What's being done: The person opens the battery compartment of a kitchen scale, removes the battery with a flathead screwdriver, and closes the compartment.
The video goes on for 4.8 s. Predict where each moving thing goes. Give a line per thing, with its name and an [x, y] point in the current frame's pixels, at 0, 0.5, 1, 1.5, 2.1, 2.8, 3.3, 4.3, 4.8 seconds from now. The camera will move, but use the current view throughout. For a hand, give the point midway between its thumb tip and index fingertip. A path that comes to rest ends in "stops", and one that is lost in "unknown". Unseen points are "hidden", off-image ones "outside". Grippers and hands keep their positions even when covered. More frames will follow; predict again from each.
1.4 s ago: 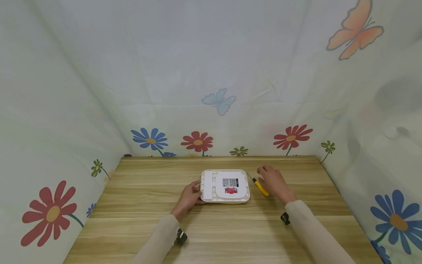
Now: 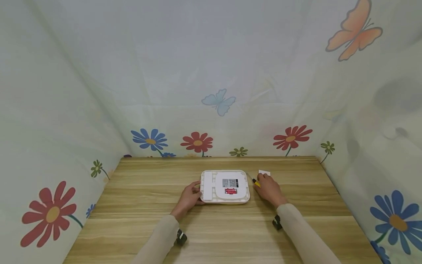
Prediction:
yellow-handled screwdriver: [258, 184] [257, 183] [259, 181] [259, 178] [257, 176] [255, 180] [254, 183] [249, 187] [247, 186]
right hand: [251, 181] [251, 181] [254, 179] [253, 176] [251, 175] [249, 179] [248, 182] [245, 186] [243, 185]

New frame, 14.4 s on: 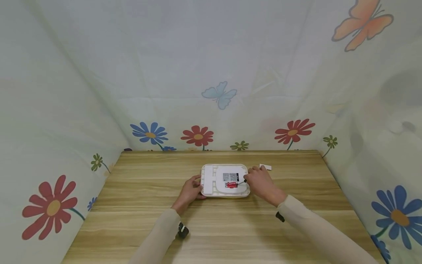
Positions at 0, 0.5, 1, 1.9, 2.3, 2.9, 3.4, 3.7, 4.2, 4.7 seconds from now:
yellow-handled screwdriver: [246, 180] [248, 181] [250, 183] [252, 184] [254, 186] [257, 183] [262, 179] [266, 179] [268, 182] [269, 185]
right hand: [243, 180] [244, 180] [245, 182] [245, 183] [246, 184] [249, 182] [255, 178] [259, 178] unknown

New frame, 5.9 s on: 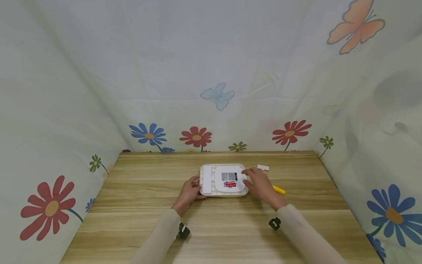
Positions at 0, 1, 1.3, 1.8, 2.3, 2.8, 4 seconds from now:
red battery: [229, 183] [230, 183] [230, 182] [230, 183] [230, 183] [232, 183] [241, 177]
right hand: [237, 176] [230, 180] [230, 180] [230, 181] [231, 180] [231, 181] [239, 176]

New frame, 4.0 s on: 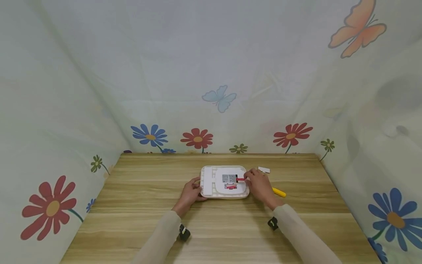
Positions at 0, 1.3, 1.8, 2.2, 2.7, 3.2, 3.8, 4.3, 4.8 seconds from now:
red battery: [241, 179] [252, 163] [252, 165] [251, 167] [251, 170] [250, 172] stops
right hand: [240, 178] [250, 164] [250, 164] [249, 166] [250, 169] [249, 173] [249, 170] [248, 168] [244, 169]

